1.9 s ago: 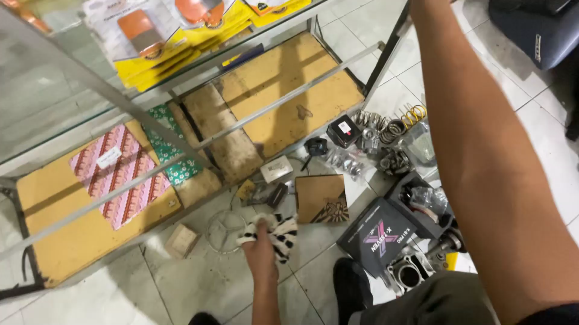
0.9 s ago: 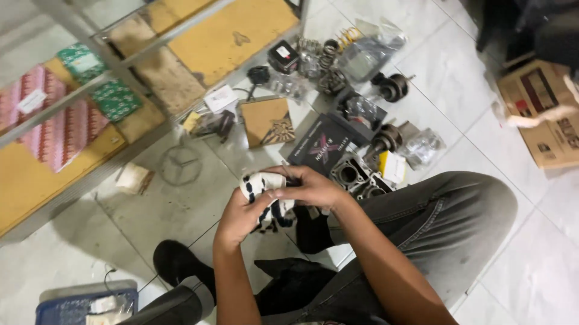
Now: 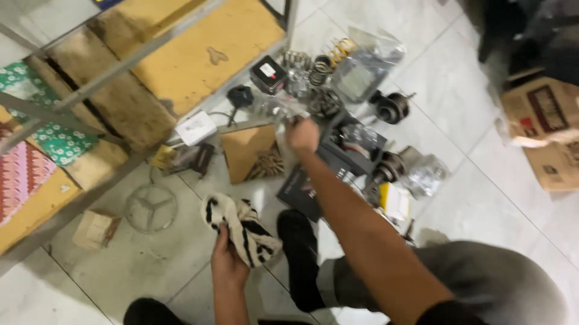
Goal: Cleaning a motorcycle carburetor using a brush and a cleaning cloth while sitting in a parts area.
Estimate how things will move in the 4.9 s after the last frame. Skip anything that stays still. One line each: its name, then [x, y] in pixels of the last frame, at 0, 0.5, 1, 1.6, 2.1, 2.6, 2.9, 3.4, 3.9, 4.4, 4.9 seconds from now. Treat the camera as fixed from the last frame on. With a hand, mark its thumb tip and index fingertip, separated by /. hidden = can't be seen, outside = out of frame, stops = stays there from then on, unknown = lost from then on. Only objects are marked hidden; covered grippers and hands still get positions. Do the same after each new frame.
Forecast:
black-and-white striped cloth: [241, 230] [249, 245] [232, 227] [184, 203] [220, 231] [217, 248] [201, 259] outside outside outside outside
grey metal carburetor: [298, 86] [298, 86] [290, 80] outside [290, 76] [297, 82] [147, 175] outside outside outside outside
left hand: [221, 225]/[234, 215] [224, 240]/[237, 232] [203, 230]/[213, 214] [157, 216]/[165, 194] [191, 232]/[206, 219] [187, 254]/[204, 237] [168, 264]/[189, 244] outside/[167, 313] outside outside outside
right hand: [285, 121]/[293, 122] [291, 98]/[312, 89] [287, 86]/[303, 81] [221, 100]/[218, 74] [298, 76]/[320, 69] [304, 81]/[323, 76] [214, 133]/[226, 122] outside outside outside outside

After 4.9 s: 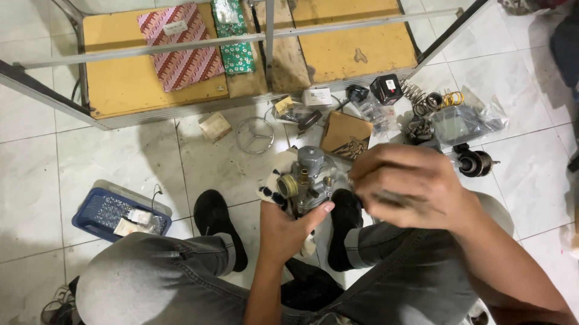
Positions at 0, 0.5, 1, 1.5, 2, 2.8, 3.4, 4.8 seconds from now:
black-and-white striped cloth: [276, 188] [271, 177] [265, 180] [266, 178] [271, 176] [274, 174] stops
grey metal carburetor: [307, 181] [303, 174] [296, 172] [299, 174] [309, 178] [305, 178] [310, 178] [313, 178]
long-handled paintbrush: [389, 197] [376, 199] [364, 208] [361, 205] [395, 198] [371, 207] [374, 193] [378, 196]
left hand: [328, 204]/[312, 180] [328, 195]/[311, 182] [323, 189]/[306, 179] [323, 192]/[304, 176] [330, 207]/[313, 177] [326, 204]/[314, 178] [332, 202]/[318, 179] [336, 199]/[308, 174]
right hand: [363, 201]/[364, 198] [349, 216]/[354, 209] [343, 214]/[346, 208] [342, 215]/[346, 213] [358, 203]/[363, 202] [355, 205]/[355, 197] [356, 190]/[370, 188] [351, 189]/[363, 184]

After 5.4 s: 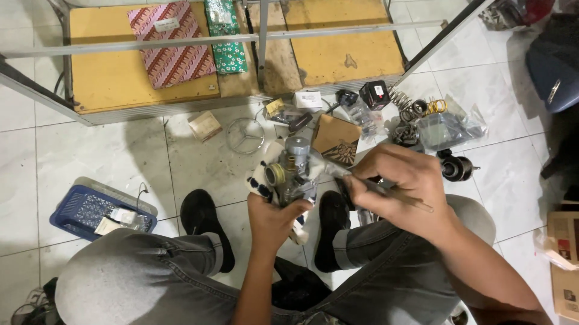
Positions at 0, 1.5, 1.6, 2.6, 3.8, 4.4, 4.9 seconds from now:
black-and-white striped cloth: [263, 178] [296, 209] [297, 216] [296, 213] [325, 151] [321, 174] [313, 172]
grey metal carburetor: [292, 171] [291, 163] [288, 165] [274, 165] [286, 124] [278, 148] [276, 144]
long-handled paintbrush: [371, 184] [369, 198] [340, 219] [340, 215] [391, 223] [419, 215] [390, 245]
left hand: [313, 199]/[295, 182] [273, 182]/[283, 177] [273, 182]/[281, 174] [269, 184]/[273, 169] [244, 136]/[297, 123] [248, 142]/[288, 131] [245, 132]/[281, 125]
right hand: [343, 195]/[352, 191] [327, 198]/[340, 197] [321, 214]/[333, 211] [317, 212]/[328, 210] [384, 209]/[388, 193] [391, 214]/[392, 197] [360, 226]/[373, 216]

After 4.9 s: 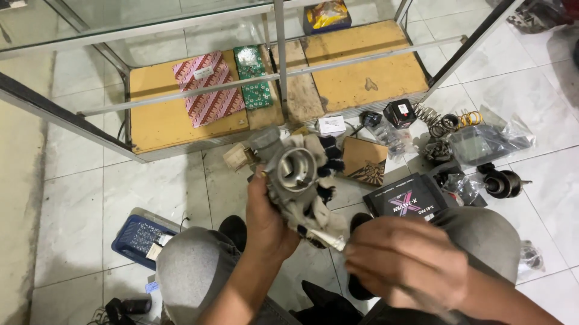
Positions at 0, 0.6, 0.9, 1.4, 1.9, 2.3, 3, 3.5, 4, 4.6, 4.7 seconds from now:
black-and-white striped cloth: [321, 199] [320, 209] [315, 215] [313, 222] [319, 220] [318, 212] [314, 208] [322, 212] [316, 200] [321, 194] [320, 191]
grey metal carburetor: [286, 175] [292, 166] [295, 166] [299, 167] [296, 163] [290, 160] [286, 160] [294, 160] [282, 162] stops
long-handled paintbrush: [380, 269] [383, 244] [400, 241] [407, 234] [392, 231] [379, 235] [375, 248] [392, 227] [386, 244] [385, 264] [385, 238]
left hand: [257, 167]/[290, 157] [258, 165]/[297, 155] [266, 166]/[288, 154] [270, 165]/[285, 150] [266, 163]/[305, 160] [258, 163]/[299, 157] [257, 164]/[291, 153] [257, 163]/[296, 149] [266, 172]/[292, 155] [266, 177]/[288, 157] [266, 176]/[287, 157]
right hand: [352, 251]/[362, 241] [365, 232]/[363, 219] [373, 233]/[371, 222] [377, 231]/[373, 224] [361, 228]/[359, 223] [355, 227]/[355, 217] [350, 227]/[353, 220] [370, 216]/[367, 206] [367, 220]/[367, 208] [367, 230]/[364, 223] [368, 227]/[367, 217]

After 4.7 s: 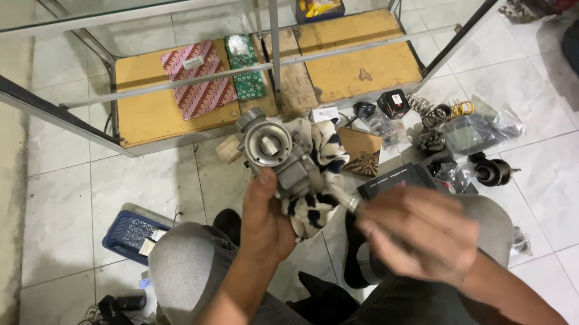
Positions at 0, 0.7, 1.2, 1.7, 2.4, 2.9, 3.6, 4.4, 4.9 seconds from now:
black-and-white striped cloth: [318, 185] [321, 200] [331, 195] [324, 197] [340, 204] [350, 205] [352, 207] [360, 215] [359, 222]
grey metal carburetor: [276, 153] [286, 168] [289, 171] [291, 169] [300, 200] [314, 207] [324, 212] [321, 215] [321, 219]
long-handled paintbrush: [385, 231] [413, 231] [402, 257] [424, 204] [426, 259] [410, 279] [404, 288] [407, 287] [452, 269]
left hand: [263, 171]/[283, 151] [258, 184]/[301, 162] [260, 187]/[298, 166] [277, 185]/[290, 156] [246, 184]/[303, 159] [268, 202]/[323, 170] [284, 213]/[327, 173] [278, 207]/[327, 174] [277, 203]/[331, 178]
right hand: [368, 220]/[366, 210] [377, 227]/[383, 215] [376, 241]/[380, 231] [398, 209]/[402, 200] [391, 255]/[397, 241] [387, 269]/[394, 250] [394, 286]/[403, 270] [400, 284]/[409, 263] [419, 267]/[418, 250]

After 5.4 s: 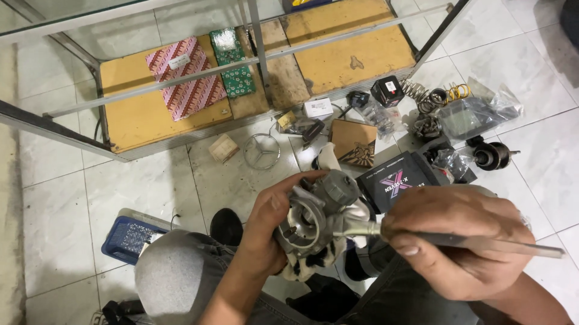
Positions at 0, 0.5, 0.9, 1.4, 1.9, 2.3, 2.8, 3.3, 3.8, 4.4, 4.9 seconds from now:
black-and-white striped cloth: [335, 235] [340, 228] [319, 238] [333, 219] [327, 208] [332, 203] [324, 203] [326, 203] [336, 203] [333, 225] [329, 224]
grey metal carburetor: [315, 215] [315, 210] [309, 203] [301, 197] [285, 192] [291, 192] [281, 194] [282, 196] [288, 207] [292, 210] [288, 207]
long-handled paintbrush: [439, 239] [428, 258] [432, 232] [416, 249] [405, 255] [393, 270] [413, 258] [407, 257] [419, 259] [439, 246] [439, 255]
left hand: [276, 196]/[326, 177] [276, 194]/[323, 174] [268, 188]/[316, 169] [258, 178]/[305, 157] [233, 177]/[285, 153] [239, 179]/[289, 155] [226, 184]/[281, 153] [227, 187]/[285, 153] [229, 181]/[298, 163] [240, 179]/[299, 169] [236, 176]/[299, 169]
right hand: [400, 239]/[399, 232] [395, 257]/[394, 249] [391, 239]/[390, 234] [378, 245]/[378, 231] [368, 263]/[368, 239] [367, 268]/[364, 246] [371, 248]/[372, 230] [371, 248]/[371, 230] [393, 246]/[389, 237] [401, 234]/[396, 220] [391, 241]/[387, 230]

